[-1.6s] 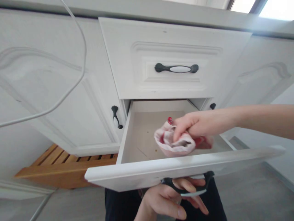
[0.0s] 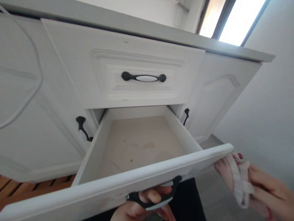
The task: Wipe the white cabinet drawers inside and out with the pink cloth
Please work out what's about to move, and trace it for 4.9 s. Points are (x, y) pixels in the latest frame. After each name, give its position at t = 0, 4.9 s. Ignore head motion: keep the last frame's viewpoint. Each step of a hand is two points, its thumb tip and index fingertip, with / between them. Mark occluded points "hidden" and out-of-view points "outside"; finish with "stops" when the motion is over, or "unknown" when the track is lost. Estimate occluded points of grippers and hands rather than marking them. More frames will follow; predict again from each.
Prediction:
white drawer with black handle: (140, 163) (141, 121)
left hand: (142, 217)/(155, 195) (143, 187)/(140, 186)

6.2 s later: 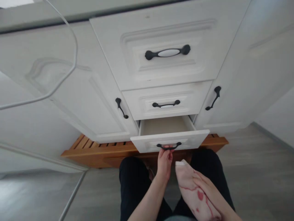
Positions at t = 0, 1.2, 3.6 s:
white drawer with black handle: (169, 136) (166, 152) (167, 149)
left hand: (169, 151)/(166, 149) (168, 175)/(174, 177) (169, 174)/(175, 179)

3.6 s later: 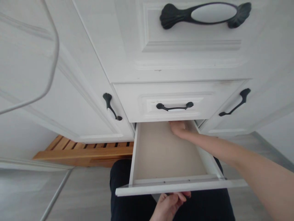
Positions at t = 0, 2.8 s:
right hand: (166, 126)/(166, 126) (188, 176)/(174, 171)

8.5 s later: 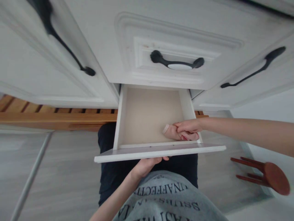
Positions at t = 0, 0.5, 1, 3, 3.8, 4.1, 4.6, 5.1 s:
pink cloth: (177, 133) (88, 163) (172, 148) (120, 107) (177, 100) (182, 110) (131, 93) (132, 109)
white drawer with black handle: (157, 130) (155, 132) (153, 133) (160, 100) stops
right hand: (182, 136)/(176, 134) (102, 168)/(90, 176) (167, 159)/(160, 154) (114, 106)/(113, 100) (181, 106)/(168, 103) (184, 115)/(177, 114) (132, 100)/(118, 96) (134, 115)/(124, 113)

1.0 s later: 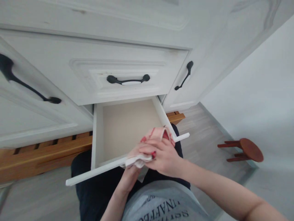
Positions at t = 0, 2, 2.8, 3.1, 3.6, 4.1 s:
pink cloth: (148, 149) (94, 125) (148, 107) (157, 114) (104, 110) (110, 124)
white drawer with black handle: (129, 140) (132, 110) stops
left hand: (140, 157)/(144, 148) (139, 149)/(138, 149) (135, 151)/(135, 155) stops
right hand: (144, 159)/(138, 157) (86, 125)/(86, 120) (153, 110)/(141, 111) (160, 118)/(154, 119) (106, 116)/(91, 115) (113, 129)/(103, 131)

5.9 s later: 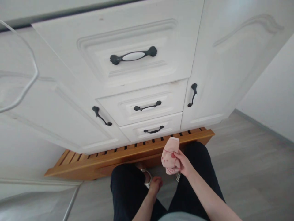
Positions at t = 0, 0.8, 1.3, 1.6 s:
pink cloth: (170, 155) (169, 165) (168, 168) (161, 173)
left hand: (162, 176)/(162, 179) (163, 178)/(162, 165) (158, 170)/(163, 160) (155, 163)/(158, 156)
right hand: (172, 154)/(171, 152) (172, 156)/(165, 159) (169, 156)/(165, 159) unknown

